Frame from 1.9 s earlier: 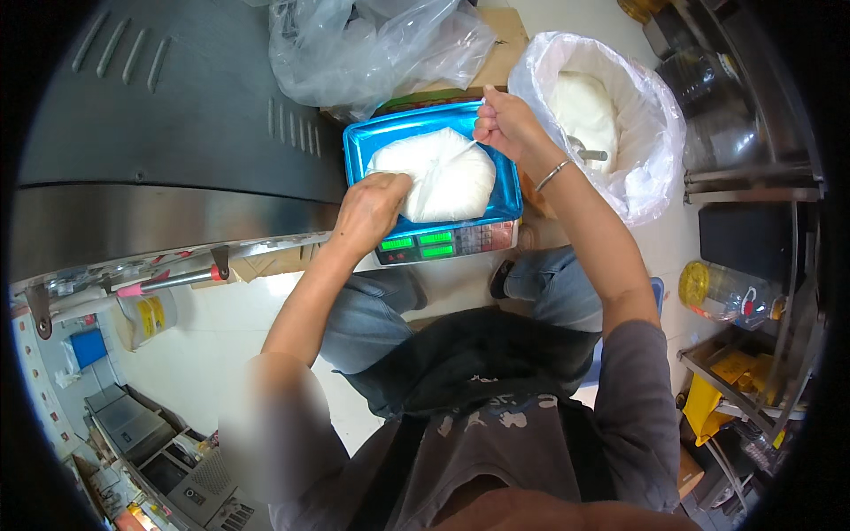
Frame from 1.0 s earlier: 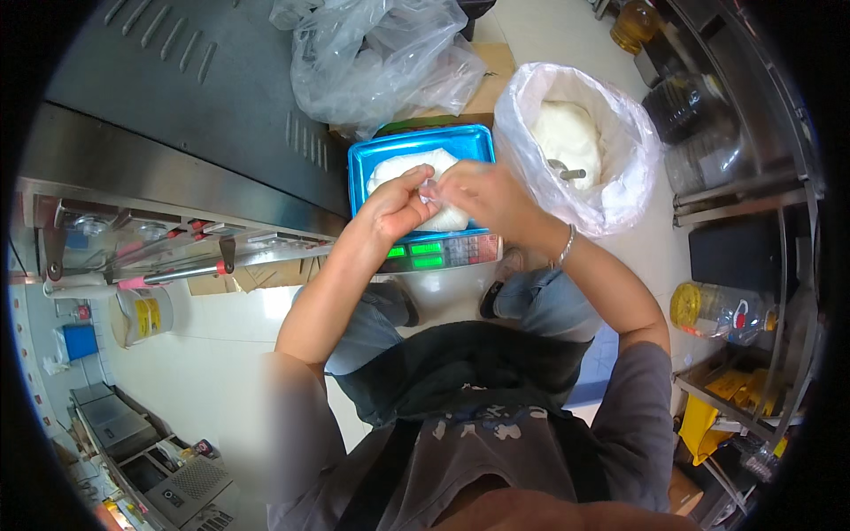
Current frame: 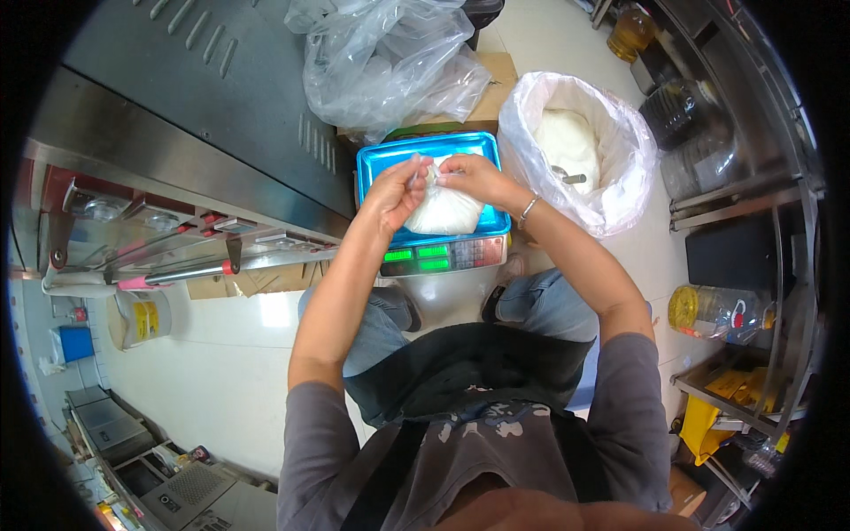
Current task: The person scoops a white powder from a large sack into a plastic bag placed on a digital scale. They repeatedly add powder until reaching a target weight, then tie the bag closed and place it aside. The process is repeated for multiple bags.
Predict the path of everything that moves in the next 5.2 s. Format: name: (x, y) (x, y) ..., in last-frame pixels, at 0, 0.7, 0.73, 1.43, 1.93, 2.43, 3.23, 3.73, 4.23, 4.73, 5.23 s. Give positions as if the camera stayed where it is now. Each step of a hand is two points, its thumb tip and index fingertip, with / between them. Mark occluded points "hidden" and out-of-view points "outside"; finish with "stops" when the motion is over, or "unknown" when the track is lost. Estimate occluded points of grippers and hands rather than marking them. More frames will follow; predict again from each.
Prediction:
knotted plastic bag of white powder: (438, 202) (439, 202) (439, 202) (439, 200) (438, 199) (434, 197) (440, 195) (437, 195) (436, 193) (493, 210) (652, 350)
left hand: (419, 157)/(427, 163) (431, 184)/(428, 180) (431, 184)/(429, 180) (430, 185)/(427, 183) (435, 192)/(430, 184) (430, 197)/(426, 195) (432, 192)/(427, 190) (438, 194)/(429, 196) (433, 196)/(427, 201) (497, 183)/(495, 198) (657, 340)/(654, 336)
right hand: (440, 184)/(438, 178) (441, 180)/(438, 173) (441, 180)/(438, 173) (441, 182)/(436, 173) (442, 182)/(437, 172) (443, 162)/(448, 161) (455, 153)/(458, 158) (431, 133)/(436, 149) (433, 129)/(440, 144) (504, 177)/(511, 162) (656, 342)/(657, 339)

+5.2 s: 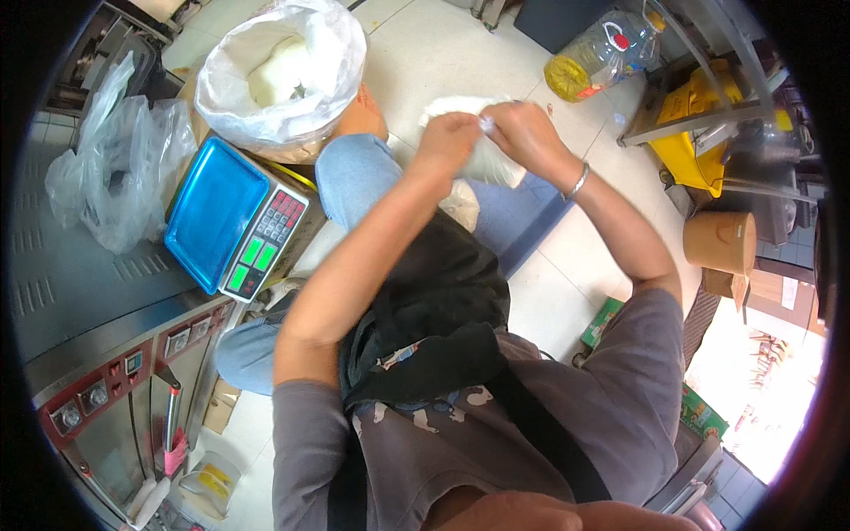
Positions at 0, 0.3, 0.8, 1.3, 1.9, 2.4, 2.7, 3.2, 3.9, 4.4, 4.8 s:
knotted plastic bag of white powder: (475, 139) (506, 198) (502, 219) hidden hidden hidden hidden hidden hidden hidden hidden
open clear plastic bag: hidden hidden hidden hidden (99, 122) (97, 123) (68, 102) (138, 250) (237, 283) (238, 272) (277, 271)
left hand: (480, 125)/(480, 124) (441, 167)/(437, 144) (236, 268)/(231, 258) (181, 235)/(173, 224) (192, 251)/(186, 241) (199, 244)/(195, 235) (194, 243)/(190, 236) (154, 257)/(142, 235) (279, 309)/(227, 285) (235, 304)/(238, 290) (256, 316)/(255, 309)
right hand: (489, 128)/(488, 124) (515, 192)/(518, 190) (489, 166)/(490, 155) (127, 89)/(128, 85) (108, 110)/(111, 104) (97, 103)/(100, 98) (67, 77)/(71, 75) (196, 276)/(184, 274) (248, 296)/(248, 289) (263, 274)/(266, 265) (272, 185)/(275, 186)

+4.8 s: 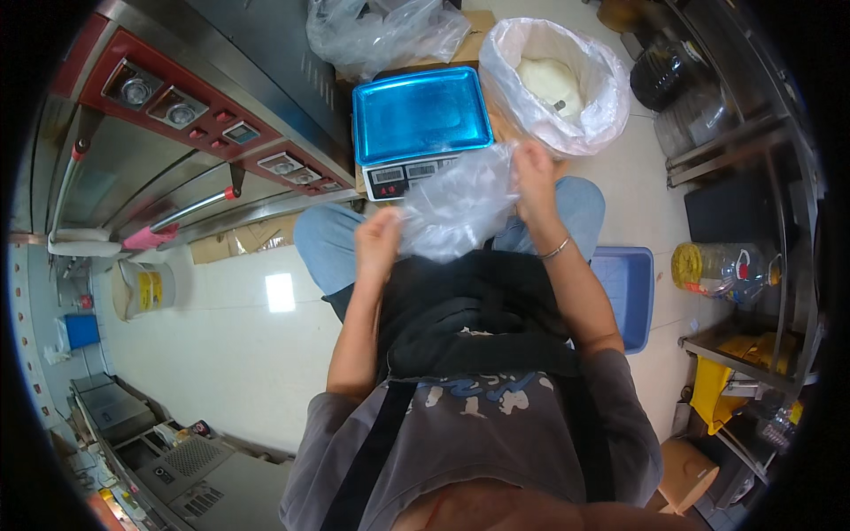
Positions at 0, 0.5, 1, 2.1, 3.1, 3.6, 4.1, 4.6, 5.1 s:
open clear plastic bag: (454, 203) (431, 190) (437, 214) (421, 84) (426, 84) (429, 78) (430, 79) (429, 76) (434, 72)
metal scoop: (558, 106) (558, 106) (558, 106) (558, 106) (549, 101) (545, 105) (541, 109) (535, 91) (548, 69)
left hand: (395, 215)/(400, 209) (429, 220)/(403, 184) (363, 255)/(355, 231) (377, 78)/(403, 79) (364, 81)/(371, 83) (371, 79)/(376, 80) (376, 79)/(378, 82) (377, 74)/(382, 77) (389, 59)/(392, 57)
right hand: (515, 149)/(514, 151) (435, 208)/(438, 199) (520, 207)/(515, 203) (451, 93)/(440, 82) (566, 103)/(570, 100) (581, 113)/(586, 113) (551, 115)/(559, 118) (545, 104)/(554, 111) (554, 95)/(563, 103)

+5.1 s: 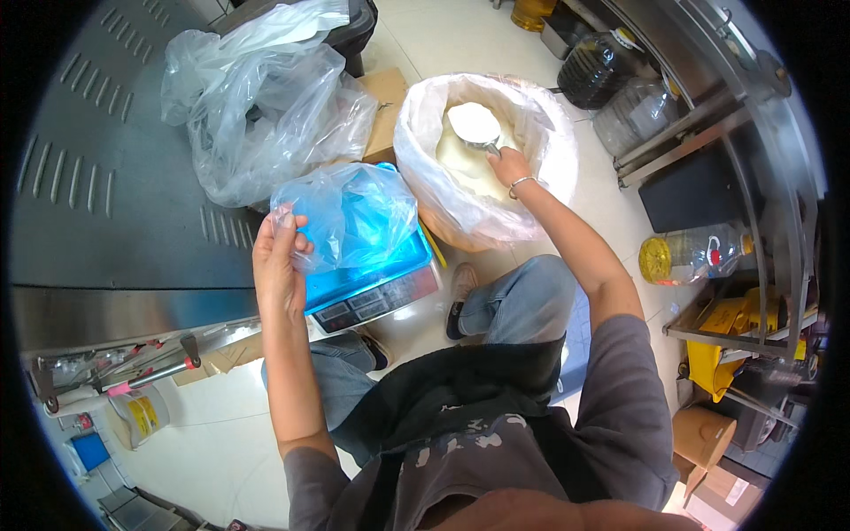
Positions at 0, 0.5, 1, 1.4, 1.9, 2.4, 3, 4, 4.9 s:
open clear plastic bag: (345, 215) (354, 216) (355, 214) (357, 214) (346, 229) (327, 237) (319, 240) (313, 228) (332, 237)
metal scoop: (475, 127) (498, 139) (511, 145) (449, 174) (357, 206) (309, 229) (322, 188) (312, 79) (386, 100)
left hand: (289, 218)/(292, 209) (301, 214)/(299, 204) (304, 206)/(302, 196) (301, 204)/(299, 194) (302, 209)/(304, 195) (270, 230)/(273, 220) (260, 244)/(263, 230) (237, 232)/(234, 209) (258, 247)/(250, 225)
right hand: (487, 156)/(498, 160) (515, 173)/(526, 178) (546, 184)/(555, 188) (511, 207)/(520, 203) (403, 207)/(419, 192) (347, 219)/(341, 183) (399, 151)/(393, 135) (381, 141)/(390, 135) (433, 167)/(441, 166)

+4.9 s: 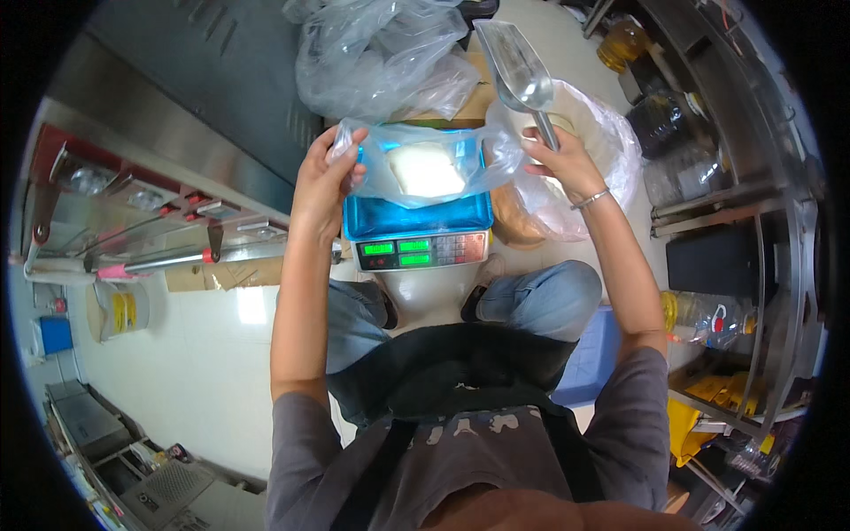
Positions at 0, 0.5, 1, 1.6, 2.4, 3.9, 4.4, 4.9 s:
open clear plastic bag: (425, 165) (427, 162) (429, 150) (421, 165) (423, 175) (431, 177) (426, 162) (442, 168)
metal scoop: (515, 69) (566, 169) (535, 152) (532, 132) (561, 139) (577, 141) stops
left hand: (354, 147)/(346, 128) (371, 165)/(356, 137) (363, 161)/(350, 134) (366, 166)/(361, 153) (359, 152)/(364, 138) (413, 179)/(432, 127) (463, 129)/(483, 107) (419, 130)/(400, 84)
right hand: (529, 139)/(534, 141) (573, 176)/(578, 178) (540, 151)/(548, 163) (542, 149)/(545, 164) (580, 165)/(576, 187) (606, 170)/(604, 189) (604, 168)/(601, 189) (613, 168)/(610, 188)

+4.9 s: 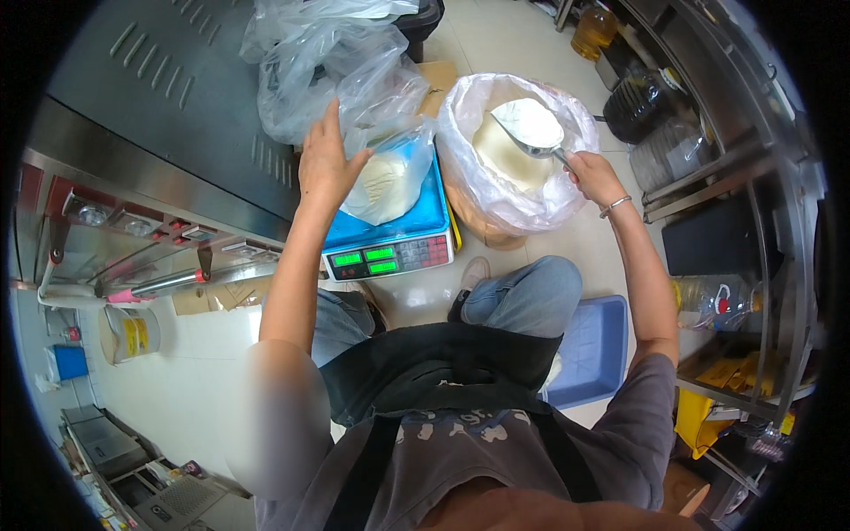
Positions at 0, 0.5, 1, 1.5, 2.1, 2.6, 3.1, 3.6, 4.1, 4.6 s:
open clear plastic bag: (385, 177) (380, 179) (376, 187) (360, 179) (363, 179) (363, 164) (365, 162) (361, 172) (364, 178) (372, 180)
metal scoop: (529, 127) (468, 106) (388, 159) (371, 163) (497, 90) (506, 173) (495, 164) (505, 134) (513, 138) (511, 139)
left hand: (360, 145)/(337, 106) (341, 144)/(327, 126) (336, 144)/(325, 128) (313, 143)/(309, 129) (313, 155)/(313, 140) (307, 166)/(302, 147) (298, 174)/(292, 155) (308, 164)/(305, 146) (396, 162)/(367, 139) (421, 146)/(404, 113)
right hand: (568, 154)/(569, 175) (530, 131)/(536, 156) (424, 157)/(457, 170) (396, 147)/(410, 125) (543, 94)/(565, 114) (509, 176)/(516, 181) (492, 161)/(504, 171) (516, 153)/(523, 167) (528, 159)/(534, 178) (525, 162)/(527, 182)

